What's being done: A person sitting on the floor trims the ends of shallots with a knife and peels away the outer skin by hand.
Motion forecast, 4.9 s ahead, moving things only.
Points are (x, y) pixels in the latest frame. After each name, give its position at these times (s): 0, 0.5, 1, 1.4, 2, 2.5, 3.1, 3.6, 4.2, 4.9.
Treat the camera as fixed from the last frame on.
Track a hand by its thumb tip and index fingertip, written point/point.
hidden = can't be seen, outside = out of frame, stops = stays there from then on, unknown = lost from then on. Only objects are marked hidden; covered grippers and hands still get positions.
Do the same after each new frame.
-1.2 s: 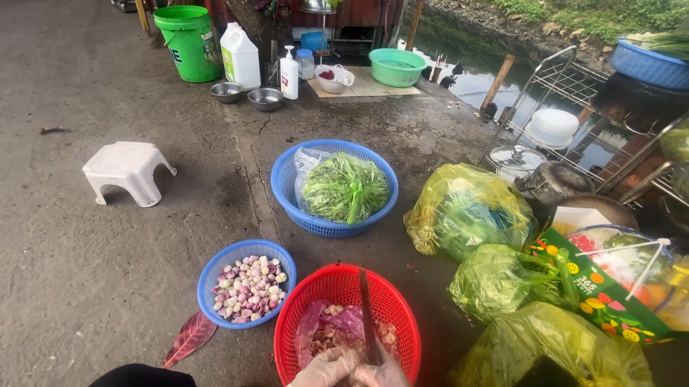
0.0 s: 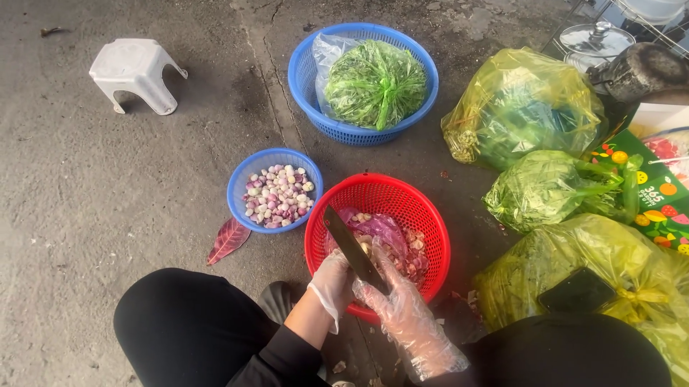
large kitchen knife: (361, 261) (361, 261) (361, 255) (361, 254) (369, 251) (384, 253) stops
left hand: (366, 251)/(372, 250) (367, 250)/(372, 249) (369, 254)/(374, 250) (370, 256)/(374, 251) (369, 254)/(375, 251) (365, 253)/(375, 240) (358, 242)/(372, 245) (364, 251)/(368, 250) (356, 242)/(363, 239) (361, 246)/(364, 245)
right hand: (364, 288)/(372, 247) (359, 290)/(369, 247) (363, 286)/(373, 246) (364, 287)/(375, 255) (366, 280)/(372, 260) (398, 270)/(374, 262) (388, 273)/(373, 250) (394, 271)/(377, 249) (393, 269)/(384, 240) (396, 275)/(375, 266)

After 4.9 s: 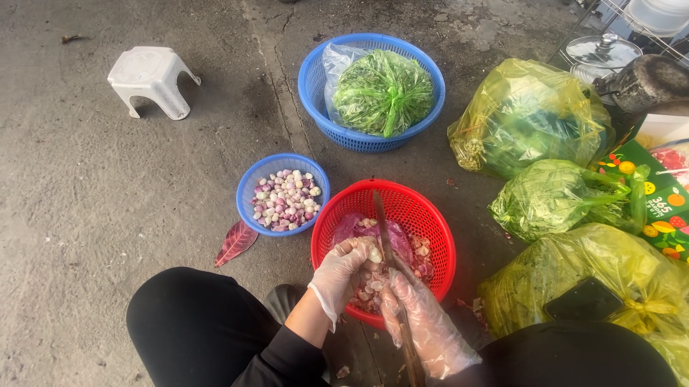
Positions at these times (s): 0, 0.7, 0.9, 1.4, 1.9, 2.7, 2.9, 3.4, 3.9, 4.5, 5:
large kitchen knife: (389, 260) (391, 260) (387, 263) (402, 261) (388, 265) (398, 251) (387, 246) (394, 258) (406, 253) (405, 266) (402, 259)
pale shallot: (374, 255) (376, 252) (375, 253) (377, 252) (376, 254) (383, 261) (382, 261) (380, 261) (383, 257) (346, 244) hidden
left hand: (366, 249)/(369, 248) (365, 252)/(373, 237) (375, 252)/(377, 249) (372, 257)/(374, 242) (377, 257)/(374, 249) (386, 268)/(387, 254) (379, 254)/(383, 263) (376, 255)/(384, 258) (375, 260)/(379, 257) (341, 237)/(351, 240) (254, 181)/(271, 200)
right hand: (400, 278)/(380, 269) (401, 271)/(391, 295) (390, 279)/(379, 253) (405, 268)/(400, 243) (382, 280)/(379, 248) (409, 270)/(390, 261) (382, 282)/(395, 248) (404, 276)/(385, 279) (419, 267)/(398, 288) (411, 261)/(394, 246) (400, 263)/(383, 245)

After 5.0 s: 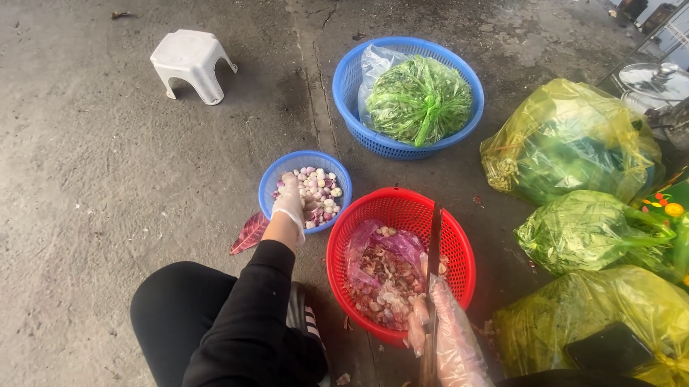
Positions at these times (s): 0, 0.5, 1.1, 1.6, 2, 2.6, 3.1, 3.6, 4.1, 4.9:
large kitchen knife: (433, 274) (418, 269) (407, 274) (393, 272) (394, 269) (398, 267) (422, 271) (404, 260) (417, 260) (445, 273)
left hand: (285, 171)/(299, 192) (373, 245)/(383, 221) (397, 266)/(399, 243) (395, 272)/(396, 245) (392, 281)/(390, 256) (396, 280)/(396, 266) (401, 268)/(404, 265) (396, 273)/(398, 268) (402, 277)/(401, 262) (397, 278)/(399, 255)
right hand: (431, 278)/(413, 256) (425, 286)/(405, 256) (406, 300)/(405, 258) (390, 307)/(399, 263) (392, 307)/(401, 271) (391, 305)/(405, 266) (433, 295)/(411, 280) (404, 290)/(405, 269) (432, 290)/(409, 278) (447, 274)/(446, 242)

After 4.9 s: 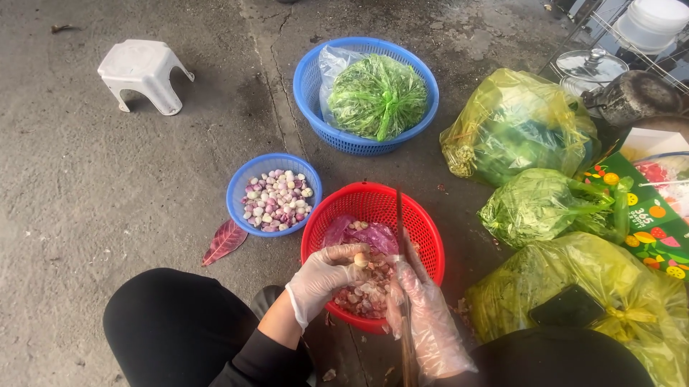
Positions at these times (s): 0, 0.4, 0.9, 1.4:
large kitchen knife: (403, 263) (362, 270) (372, 271) (372, 268)
right hand: (403, 264)/(403, 234) (360, 301)/(365, 253) (371, 282)/(360, 257) (377, 287)/(366, 257)

